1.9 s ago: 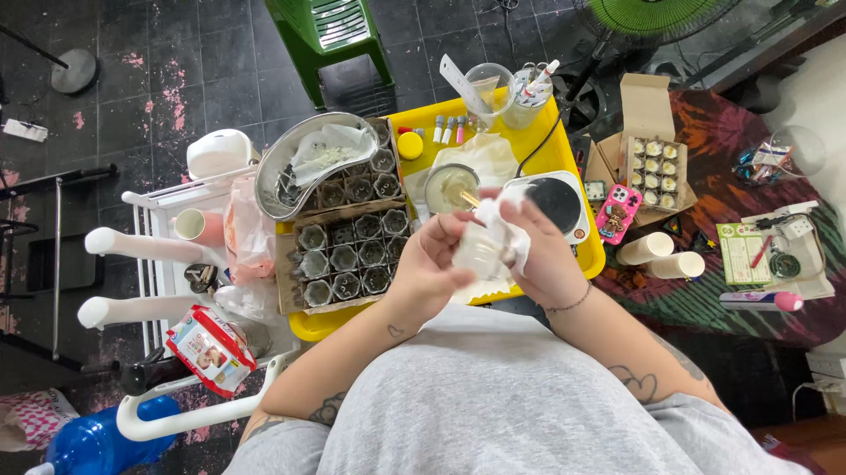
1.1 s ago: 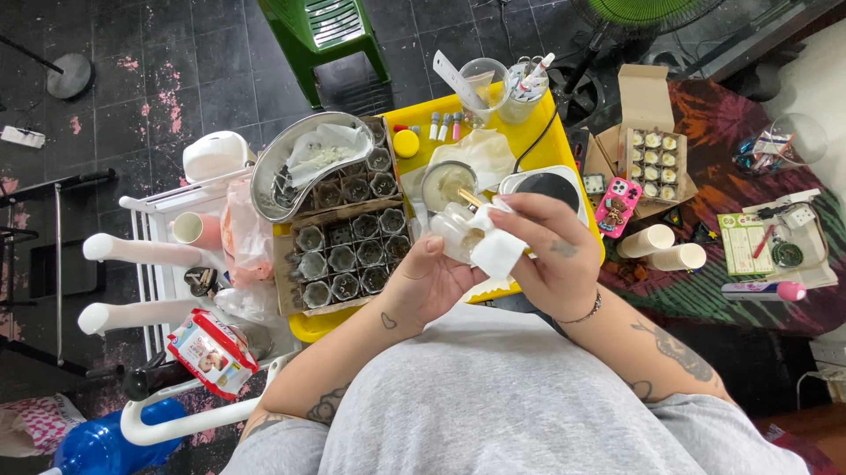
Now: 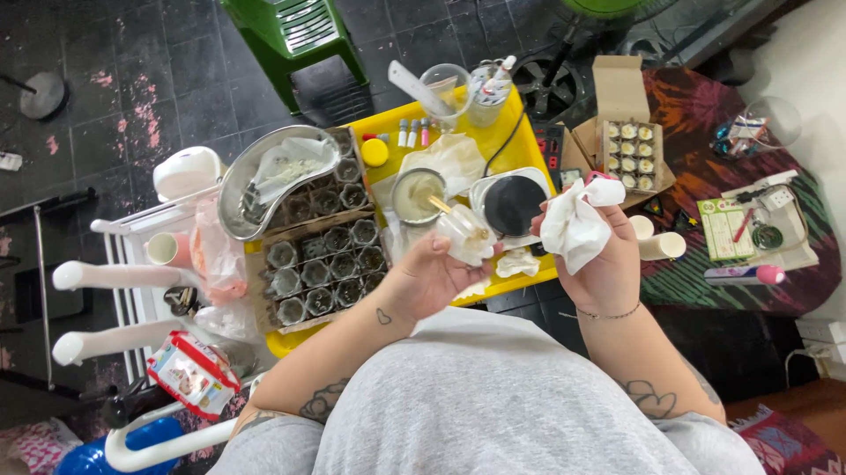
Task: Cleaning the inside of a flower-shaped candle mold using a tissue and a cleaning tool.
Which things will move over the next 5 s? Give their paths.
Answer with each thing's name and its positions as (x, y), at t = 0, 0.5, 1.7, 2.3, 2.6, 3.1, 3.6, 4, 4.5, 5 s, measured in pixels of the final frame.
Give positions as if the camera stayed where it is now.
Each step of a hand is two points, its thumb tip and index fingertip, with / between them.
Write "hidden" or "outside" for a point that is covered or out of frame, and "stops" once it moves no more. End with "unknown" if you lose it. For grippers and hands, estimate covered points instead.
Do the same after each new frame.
crumpled white tissue: (576, 224) (620, 261) (577, 244) (562, 240) (566, 239) (531, 233) (471, 244) (484, 239) (496, 220) (484, 252)
clear flower-shaped candle mold: (465, 235) (521, 203) (540, 192) stops
clear flower-shaped candle mold: (315, 273) (315, 273) hidden hidden hidden (363, 260) (427, 254) (465, 265) (454, 288) (441, 281)
left hand: (444, 242)/(480, 216) (498, 227)/(498, 193) (333, 273)/(312, 262) (356, 272)/(324, 263) (361, 271)/(330, 259) (373, 264)/(360, 251) (425, 259)/(429, 213) (478, 278)/(464, 232) (462, 296)/(452, 243) (465, 283)/(455, 242)
right hand: (588, 205)/(580, 186) (636, 250)/(629, 234) (584, 230)/(575, 215) (570, 224)/(560, 213) (574, 224)/(565, 213) (539, 225)/(528, 207) (484, 231)/(467, 213) (490, 227)/(486, 218) (514, 199)/(487, 192) (488, 248)/(464, 223)

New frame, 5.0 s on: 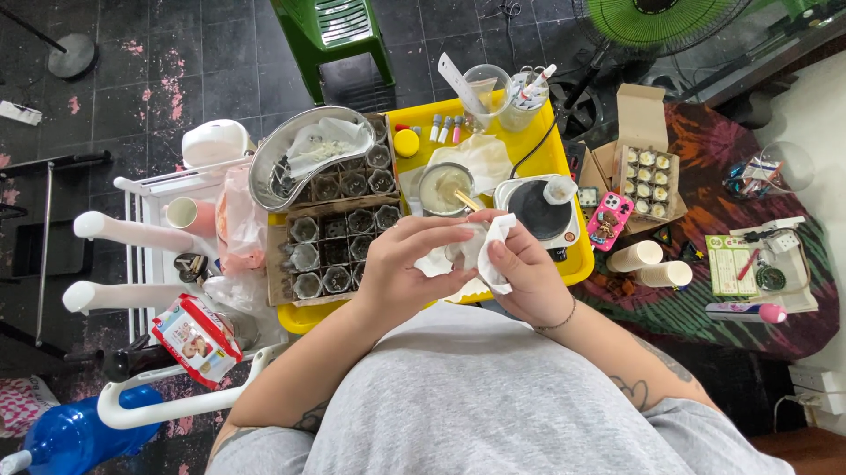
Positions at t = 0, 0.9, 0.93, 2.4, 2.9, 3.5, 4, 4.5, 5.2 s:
crumpled white tissue: (492, 248) (495, 244) (495, 245) (574, 264) (569, 264) (542, 257) (514, 240) (548, 256) (528, 272)
clear flower-shaped candle mold: (465, 247) (461, 241) (461, 242) (556, 236) (548, 239) (519, 233) (476, 242) (454, 252) (451, 223)
left hand: (472, 272)/(468, 230) (463, 275)/(470, 265) (462, 275)/(470, 266) (440, 252)/(425, 207) (438, 259)/(437, 221) (409, 230)/(447, 210) (486, 268)/(450, 176) (437, 259)/(449, 177) (452, 243)/(410, 163)
right hand: (497, 244)/(475, 219) (504, 234)/(477, 212) (504, 234)/(478, 211) (591, 230)/(548, 221) (583, 234)/(547, 220) (556, 226)/(528, 214) (512, 231)/(500, 224) (534, 259)/(551, 239) (520, 265)/(519, 269)

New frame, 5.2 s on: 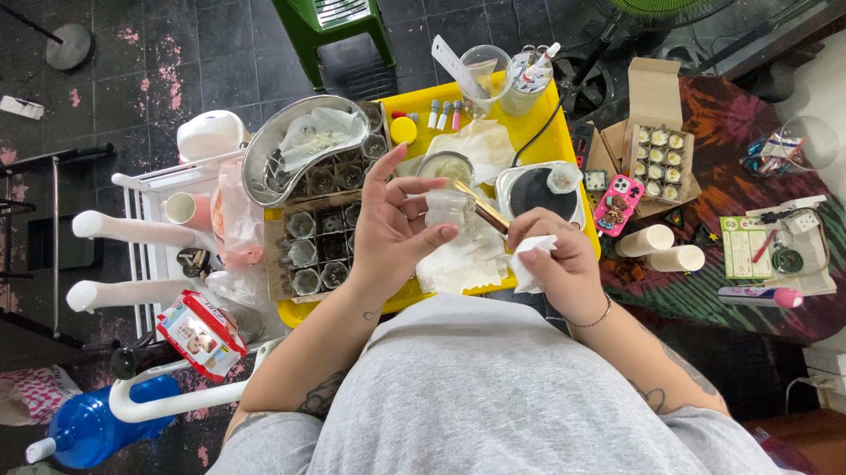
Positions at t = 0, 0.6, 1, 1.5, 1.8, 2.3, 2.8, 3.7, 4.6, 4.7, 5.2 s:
crumpled white tissue: (530, 260) (491, 260) (542, 260) (509, 263) (510, 262) (524, 247) (533, 240) (460, 237) (499, 206) (485, 203) (461, 227)
clear flower-shaped candle mold: (448, 211) (439, 214) (433, 213) (439, 212) (438, 212) (433, 217) (413, 216) (373, 216) (431, 221) (446, 226) (436, 232)
left hand: (450, 232)/(404, 150) (441, 233)/(398, 154) (435, 231)/(388, 155) (450, 236)/(394, 156) (449, 234)/(392, 155) (456, 240)/(415, 177) (436, 237)/(395, 176) (392, 230)/(327, 181) (427, 235)/(411, 168) (440, 238)/(422, 175) (427, 229)/(423, 181)
right hand: (522, 252)/(521, 257) (474, 260)/(469, 216) (534, 249)/(542, 238) (502, 256)/(507, 243) (503, 255)/(506, 238) (518, 231)/(509, 217) (526, 214)/(526, 216) (457, 243)/(450, 230) (535, 165)/(511, 170) (521, 175)/(501, 164) (460, 244)/(453, 221)

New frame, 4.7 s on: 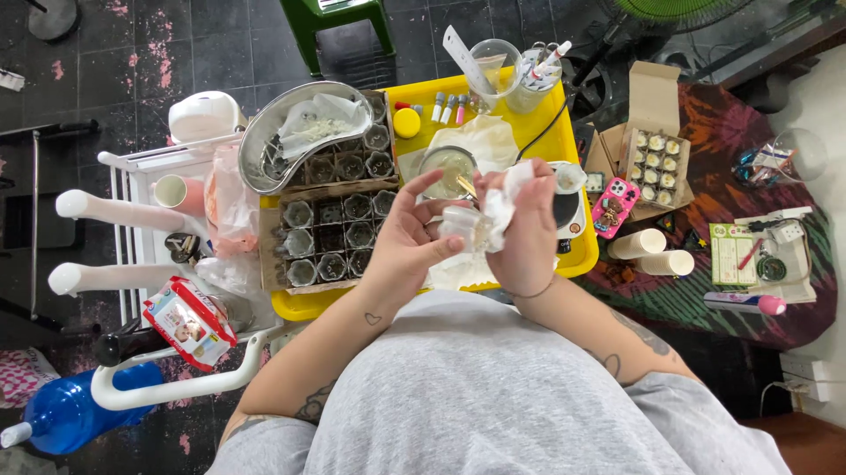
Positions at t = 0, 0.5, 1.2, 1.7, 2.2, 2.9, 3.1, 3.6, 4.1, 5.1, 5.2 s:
crumpled white tissue: (502, 207) (479, 231) (543, 215) (504, 279) (468, 284) (531, 225) (483, 240) (455, 233) (494, 205) (502, 242) (496, 238)
clear flower-shaped candle mold: (463, 228) (453, 235) (486, 232) (469, 220) (441, 227) (380, 220) (373, 220) (370, 221) (412, 209) (435, 223) (437, 224)
left hand: (457, 241)/(439, 175) (445, 231)/(439, 181) (477, 245)/(446, 189) (476, 242)/(428, 197) (457, 239)/(414, 209) (388, 219)/(355, 204) (376, 219)/(346, 206) (376, 220)/(348, 203) (423, 215)/(393, 194) (408, 210)/(446, 174) (412, 214)/(446, 174)
right hand: (542, 181)/(521, 169) (477, 248)/(473, 225) (566, 192)/(544, 177) (514, 270)/(504, 266) (473, 282)/(469, 279) (531, 189)/(514, 208) (483, 208)/(475, 213) (445, 238)/(451, 234) (513, 188)/(500, 172) (502, 251)/(522, 234) (484, 256)/(513, 239)

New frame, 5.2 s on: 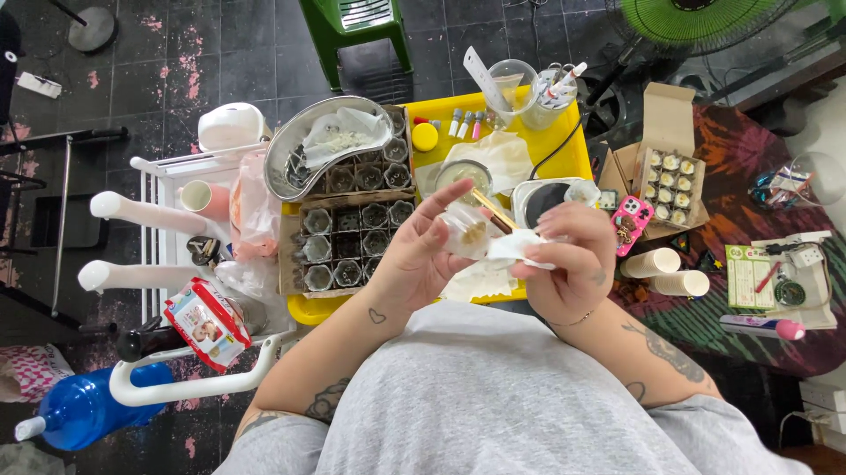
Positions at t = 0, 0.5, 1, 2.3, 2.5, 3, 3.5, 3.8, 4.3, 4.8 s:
crumpled white tissue: (518, 248) (503, 246) (578, 266) (657, 240) (642, 259) (631, 268) (575, 262) (517, 275) (521, 287) (530, 284)
clear flower-shaped candle mold: (465, 231) (475, 222) (564, 232) (569, 230) (552, 220) (554, 221) (615, 205) stops
clear flower-shaped candle mold: (317, 220) (317, 220) (317, 220) (317, 220) (317, 220) (317, 220) (297, 225) (288, 227) (277, 230) (290, 216)
left hand: (435, 221)/(468, 184) (466, 241)/(440, 183) (485, 219)/(503, 183) (518, 244)/(520, 198) (509, 234)/(518, 183) (517, 243)/(515, 169) (330, 239)/(317, 226) (320, 247)/(297, 233) (342, 235)/(316, 225) (353, 225)/(323, 217)
right hand: (506, 265)/(536, 249) (497, 251)/(498, 227) (597, 285)/(600, 267) (678, 243)/(676, 228) (660, 265)/(659, 248) (647, 271)/(644, 255) (591, 264)/(586, 251) (532, 277)/(527, 264) (534, 288)/(530, 275) (544, 288)/(541, 274)

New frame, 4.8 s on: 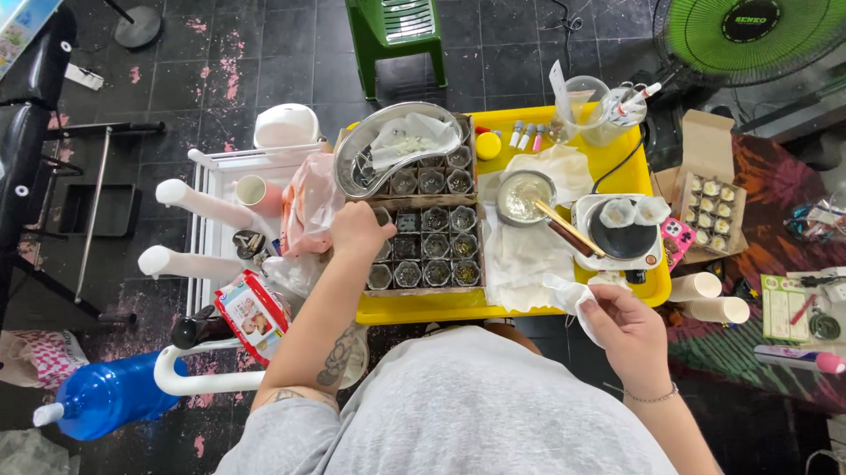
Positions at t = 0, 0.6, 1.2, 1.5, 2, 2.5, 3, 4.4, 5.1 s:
crumpled white tissue: (572, 301) (586, 311) (582, 302) (545, 278) (538, 261) (592, 246) (560, 278) (568, 258) (606, 245)
clear flower-shaped candle mold: (352, 219) (521, 246) (622, 248) (613, 235) (615, 218) (573, 208) (591, 214) (630, 207) (644, 202)
left hand: (394, 231)/(365, 221) (444, 234)/(451, 223) (523, 246)/(521, 217) (531, 241)/(523, 214) (523, 231)/(516, 202) (491, 212)/(482, 192) (489, 208)/(497, 192) (519, 211)/(522, 190) (524, 224)/(525, 192)
right hand: (588, 306)/(585, 292) (593, 311)/(589, 299) (587, 309)/(584, 314) (548, 279)/(550, 283) (538, 264)/(544, 267) (602, 234)/(603, 233) (565, 276)/(569, 280) (581, 248)/(585, 250) (618, 228)/(616, 231)

